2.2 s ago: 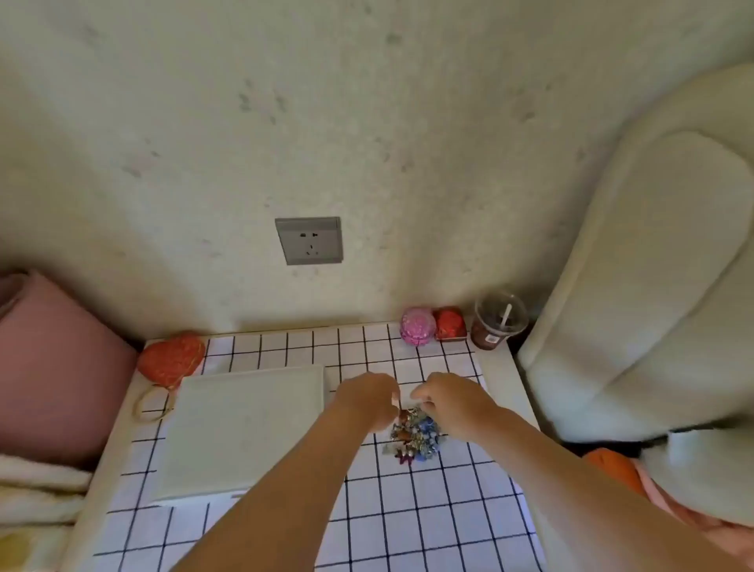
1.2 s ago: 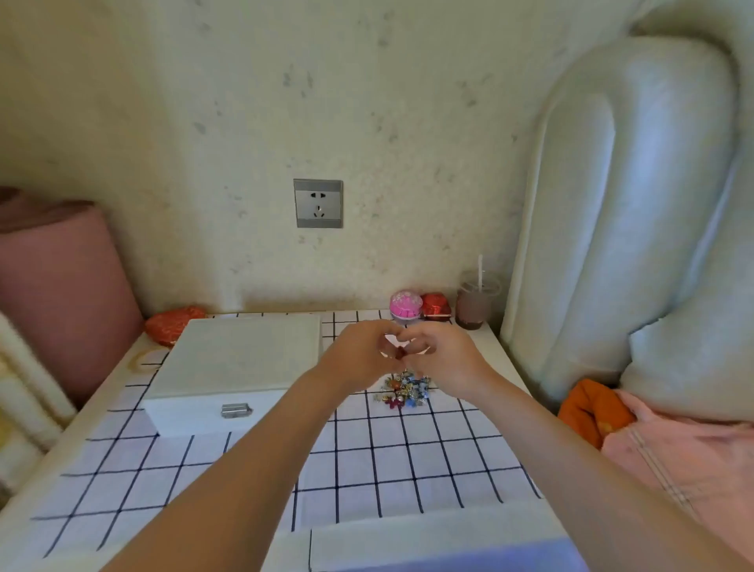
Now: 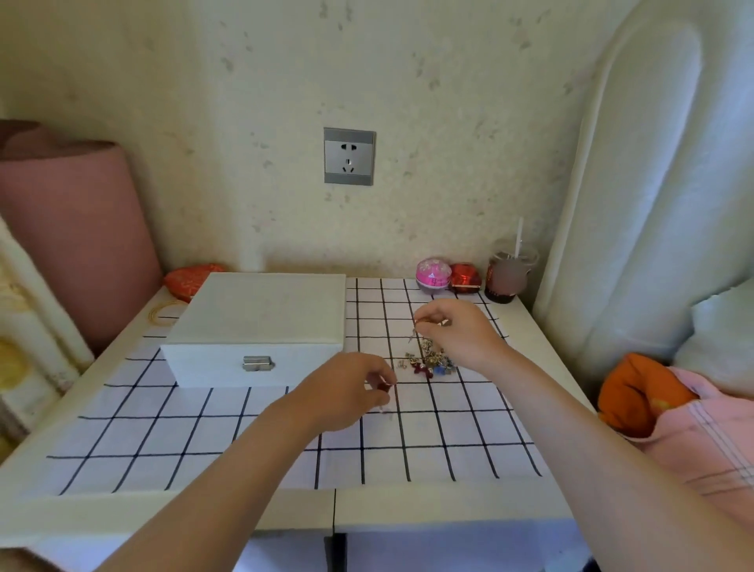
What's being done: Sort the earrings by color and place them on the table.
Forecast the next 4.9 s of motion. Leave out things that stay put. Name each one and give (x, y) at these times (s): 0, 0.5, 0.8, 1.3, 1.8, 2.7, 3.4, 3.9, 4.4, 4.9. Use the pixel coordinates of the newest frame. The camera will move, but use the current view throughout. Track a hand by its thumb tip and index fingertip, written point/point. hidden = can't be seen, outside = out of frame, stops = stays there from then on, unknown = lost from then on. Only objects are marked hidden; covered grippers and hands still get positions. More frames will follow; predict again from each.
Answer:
amber bead drop earring: (383, 388) (268, 421) (245, 416) (226, 422) stops
amber bead drop earring: (417, 328) (318, 406) (290, 415) (269, 418) (238, 413) stops
blue flower earring: (446, 351) (446, 351) (446, 351) (446, 351) (446, 351) (446, 351) (438, 346) (445, 320) (438, 318) (432, 343)
left hand: (391, 394)/(398, 381) (273, 423)/(281, 406) (247, 413)/(260, 402) (231, 427)/(241, 401) (231, 423)/(234, 409) (438, 364)/(442, 357) (431, 341)/(435, 329) (441, 325)/(447, 320) (433, 327)/(443, 318) (432, 317)/(434, 327)
right hand: (417, 323)/(413, 316) (318, 409)/(309, 401) (280, 420)/(275, 401) (265, 421)/(262, 400) (232, 421)/(229, 415) (465, 361)/(453, 347) (445, 350)/(444, 348) (450, 320)/(445, 310) (442, 320)/(436, 312) (441, 340)/(437, 343)

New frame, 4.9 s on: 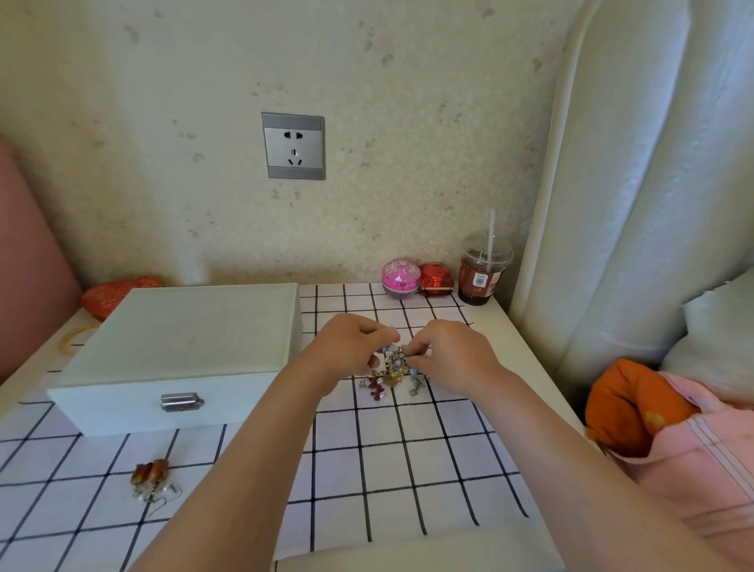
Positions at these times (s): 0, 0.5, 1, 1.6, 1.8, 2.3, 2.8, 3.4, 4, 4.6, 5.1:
blue flower earring: (398, 392) (383, 412) (382, 450) (382, 450) (382, 450) (374, 455) (329, 439) (303, 479) (283, 479) hidden hidden
blue flower earring: (401, 356) (421, 336) (417, 357) (371, 425) (328, 432) (316, 470) (321, 465) (273, 480) (261, 469) (250, 466) (242, 463)
left hand: (396, 331)/(399, 342) (400, 394)/(406, 400) (411, 361)/(413, 348) (373, 425)/(377, 430) (354, 470)/(346, 454) (307, 491)/(315, 470) (317, 477)/(319, 464) (272, 481)/(283, 470) (250, 484)/(262, 457) (337, 435)/(346, 417) (378, 391)/(389, 382)
right hand: (409, 354)/(405, 357) (428, 324)/(422, 327) (421, 354)/(412, 349) (404, 402)/(392, 392) (402, 398)/(387, 383) (373, 451)/(368, 446) (349, 427)/(350, 405) (306, 477)/(298, 473) (288, 478)/(277, 454) (364, 395)/(358, 381) (392, 379)/(380, 370)

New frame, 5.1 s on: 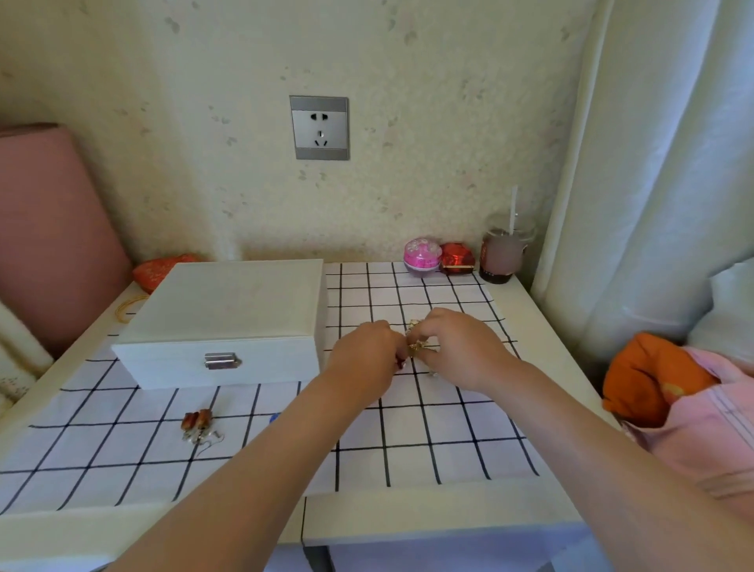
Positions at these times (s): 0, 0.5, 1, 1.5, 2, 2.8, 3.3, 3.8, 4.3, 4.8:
red bow earring: (399, 363) (377, 403) (377, 398) (395, 418) (399, 429) stops
red bow earring: hidden (390, 353) (400, 351) (412, 419) (416, 431) stops
olive-gold stud earring: hidden hidden hidden (395, 346) (395, 346) (404, 348) (398, 316) (398, 373) (397, 380) (394, 396)
olive-gold stud earring: hidden hidden hidden (410, 349) (410, 349) (410, 349) (410, 349) (405, 345) (422, 389) (403, 396)
left hand: (399, 359)/(409, 352) (375, 383)/(382, 387) (382, 403)/(387, 393) (396, 419)/(402, 402) (399, 427)/(405, 411) (402, 352)/(404, 341) (398, 316)/(399, 315) (394, 375)/(399, 377) (402, 390)/(405, 378) (396, 399)/(398, 390)
right hand: (412, 348)/(400, 340) (392, 349)/(389, 346) (403, 355)/(402, 352) (413, 423)/(408, 398) (428, 424)/(414, 402) (412, 348)/(409, 346) (405, 324)/(400, 317) (403, 340)/(398, 341) (422, 386)/(420, 389) (401, 391)/(398, 385)

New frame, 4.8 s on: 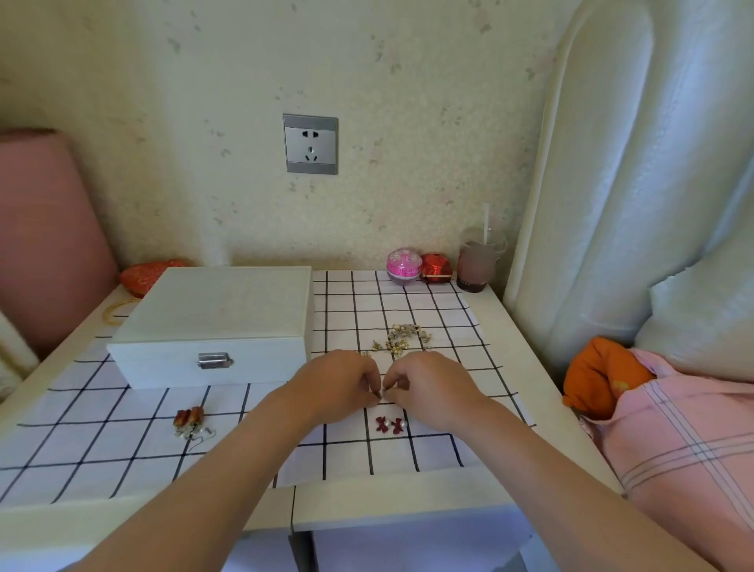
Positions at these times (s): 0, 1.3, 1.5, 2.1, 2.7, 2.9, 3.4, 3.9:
silver rhinestone earring: hidden (409, 327) (408, 328) (413, 385) stops
silver rhinestone earring: hidden (415, 356) (415, 357) (430, 382) (423, 386) stops
left hand: (379, 396)/(381, 389) (410, 326)/(409, 319) (404, 327)/(406, 324) (415, 378)/(418, 375) (415, 379)/(416, 372) (398, 353)/(400, 346) (408, 348)/(410, 340) (424, 352)/(423, 350)
right hand: (384, 389)/(381, 384) (417, 326)/(414, 325) (415, 356)/(411, 351) (429, 382)/(426, 381) (425, 388)/(419, 377) (442, 351)/(423, 350) (413, 341)/(409, 345) (433, 353)/(428, 355)

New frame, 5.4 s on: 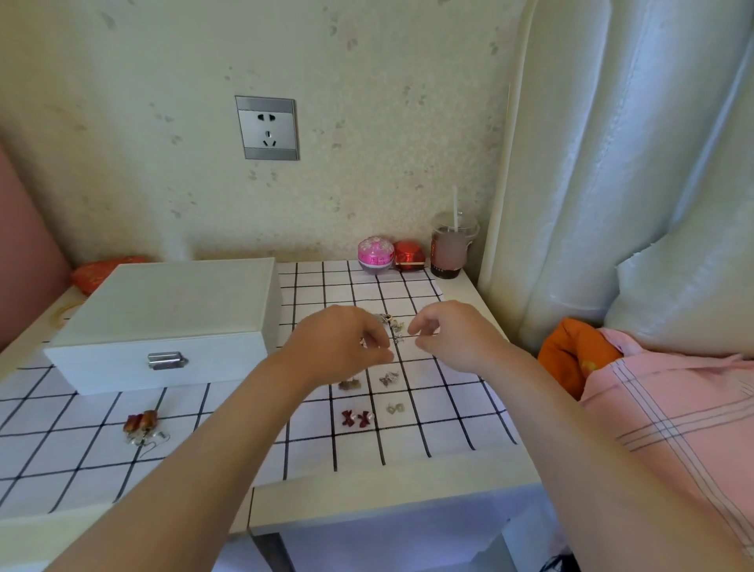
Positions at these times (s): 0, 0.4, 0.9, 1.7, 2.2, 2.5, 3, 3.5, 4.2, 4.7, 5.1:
tiny silver stud earrings: hidden (394, 333) (388, 305) (412, 346) (427, 373) stops
gold pearl earring: hidden hidden hidden hidden hidden hidden hidden (368, 337) (366, 342) (379, 351) (379, 351)
left hand: (396, 352)/(388, 345) (395, 329)/(398, 322) (389, 305)/(394, 300) (384, 321)/(383, 322) (422, 370)/(427, 368) (426, 377)/(425, 371) (375, 328)/(382, 319) (373, 307)/(382, 292) (361, 348)/(361, 347) (340, 347)/(350, 340) (337, 338)/(339, 325)
right hand: (416, 337)/(406, 332) (396, 331)/(386, 331) (391, 298)/(392, 308) (404, 334)/(405, 337) (434, 377)/(425, 370) (429, 375)/(422, 372) (413, 349)/(408, 341) (379, 298)/(376, 292) (369, 340)/(362, 338) (367, 334)/(366, 333) (374, 333)/(370, 330)

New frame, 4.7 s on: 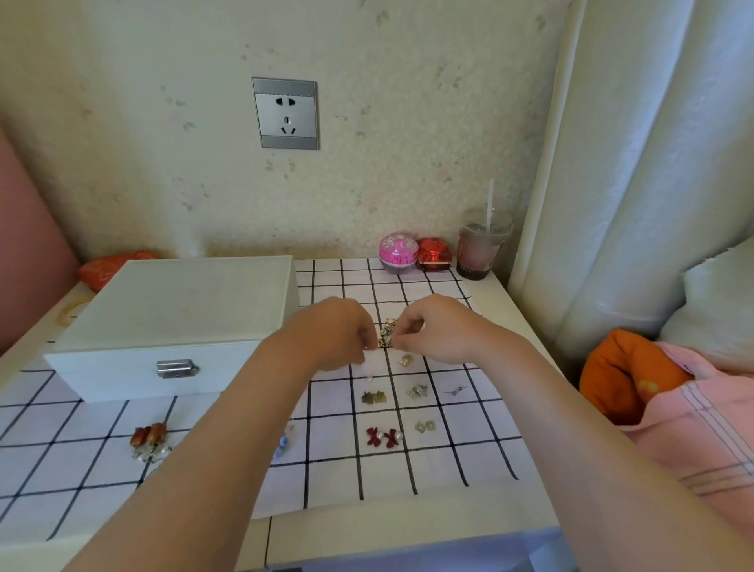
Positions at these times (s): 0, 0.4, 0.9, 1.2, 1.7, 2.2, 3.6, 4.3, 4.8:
gold pearl earring: hidden (397, 339) (421, 362) stops
small gold earrings: hidden hidden hidden hidden hidden hidden (385, 326) (459, 350) (449, 359)
left hand: (363, 356)/(375, 349) (360, 345)/(361, 331) (349, 328)/(363, 324) (365, 331)/(375, 335) (358, 311)/(370, 304) (349, 297)/(348, 294) (363, 307)/(366, 301) (454, 352)/(458, 350) (405, 321)/(420, 312)
right hand: (393, 342)/(392, 341) (399, 340)/(395, 337) (419, 361)/(415, 357) (396, 334)/(378, 335) (374, 321)/(367, 322) (359, 327)/(354, 332) (394, 320)/(393, 321) (455, 353)/(459, 353) (463, 330)/(444, 332)

